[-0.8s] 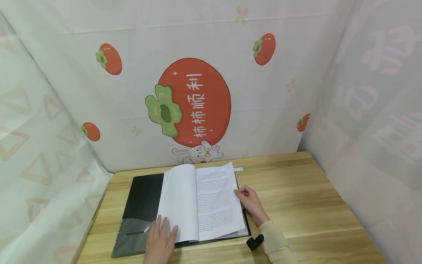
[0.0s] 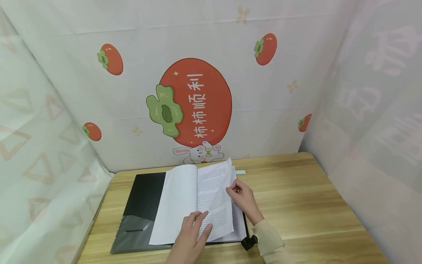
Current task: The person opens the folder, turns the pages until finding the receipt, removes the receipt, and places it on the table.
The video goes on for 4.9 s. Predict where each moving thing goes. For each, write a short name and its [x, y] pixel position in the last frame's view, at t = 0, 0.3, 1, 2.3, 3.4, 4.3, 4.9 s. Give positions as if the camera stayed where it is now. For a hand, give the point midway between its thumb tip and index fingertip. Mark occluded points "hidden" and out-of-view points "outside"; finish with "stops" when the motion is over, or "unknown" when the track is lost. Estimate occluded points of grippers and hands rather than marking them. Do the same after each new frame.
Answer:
white page with small print: [215, 201] [214, 199] [208, 192] [203, 193] [201, 202] [187, 203] [184, 203]
left hand: [210, 221] [217, 222] [222, 221] [215, 226] [196, 226] [183, 229] [175, 229]
right hand: [229, 192] [225, 191] [213, 193] [201, 201] [232, 194] [237, 192] [237, 193]

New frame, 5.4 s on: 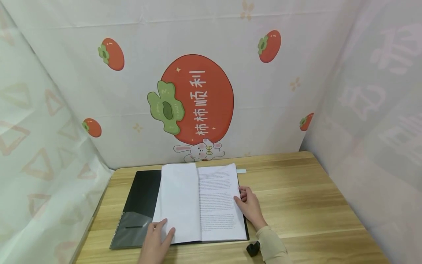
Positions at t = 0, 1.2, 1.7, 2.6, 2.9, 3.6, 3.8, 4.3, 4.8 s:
left hand: [169, 228] [162, 233] [160, 232] [157, 234] [157, 233] [162, 236] [163, 236] [167, 232] [181, 218]

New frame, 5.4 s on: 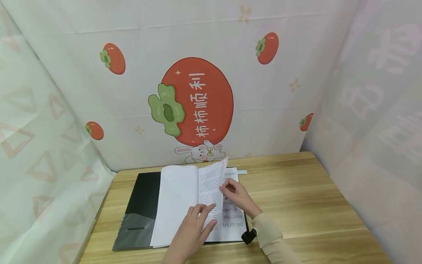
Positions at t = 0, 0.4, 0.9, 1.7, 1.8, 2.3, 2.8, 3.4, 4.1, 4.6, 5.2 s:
white page with small print: [212, 199] [208, 196] [206, 195] [205, 195] [204, 195] [204, 201] [196, 201] [189, 200] [181, 202] stops
left hand: [216, 215] [221, 217] [219, 220] [216, 222] [216, 222] [208, 222] [200, 223] [191, 219] [180, 222] [176, 224] [173, 227]
right hand: [221, 190] [212, 194] [208, 196] [206, 197] [209, 195] [236, 187] [239, 188] stops

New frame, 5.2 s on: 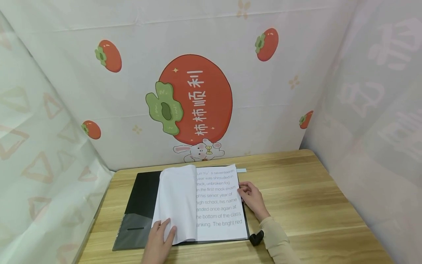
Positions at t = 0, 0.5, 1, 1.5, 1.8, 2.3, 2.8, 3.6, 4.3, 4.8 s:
white page with large print: [218, 202] [218, 202] [218, 202] [218, 202] [217, 203] [217, 203] [214, 202] [209, 200] stops
left hand: [172, 226] [169, 229] [167, 230] [165, 231] [165, 233] [170, 221] [219, 221] [228, 216] [227, 219] [226, 220]
right hand: [239, 188] [238, 187] [239, 188] [238, 189] [238, 190] [234, 189] [229, 188] [216, 190] stops

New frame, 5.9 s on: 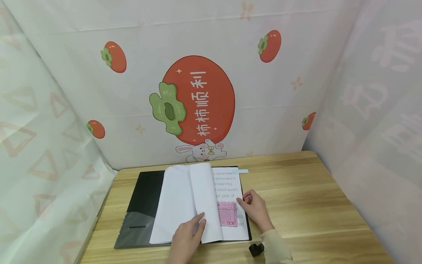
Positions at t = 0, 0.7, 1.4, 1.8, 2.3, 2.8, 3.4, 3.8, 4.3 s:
white page with large print: [204, 202] [198, 202] [194, 203] [191, 203] [185, 204] [182, 204] stops
pink paper receipt: [228, 214] [228, 214] [228, 214] [228, 214] [228, 214] [218, 216] [215, 213] [217, 205] [215, 212]
left hand: [205, 220] [194, 220] [185, 221] [182, 223] [174, 224] [171, 224] [166, 225] stops
right hand: [241, 200] [239, 203] [239, 205] [236, 207] [235, 210] stops

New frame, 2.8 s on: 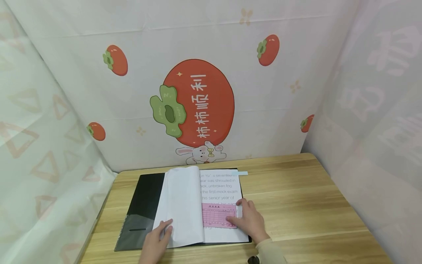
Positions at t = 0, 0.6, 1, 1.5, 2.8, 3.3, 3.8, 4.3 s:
pink paper receipt: [219, 216] [217, 212] [220, 204] [218, 210] [236, 207] [251, 205] [265, 216] [264, 219]
right hand: [232, 213] [232, 213] [233, 212] [232, 210] [254, 203] [270, 204] [282, 214] [284, 215]

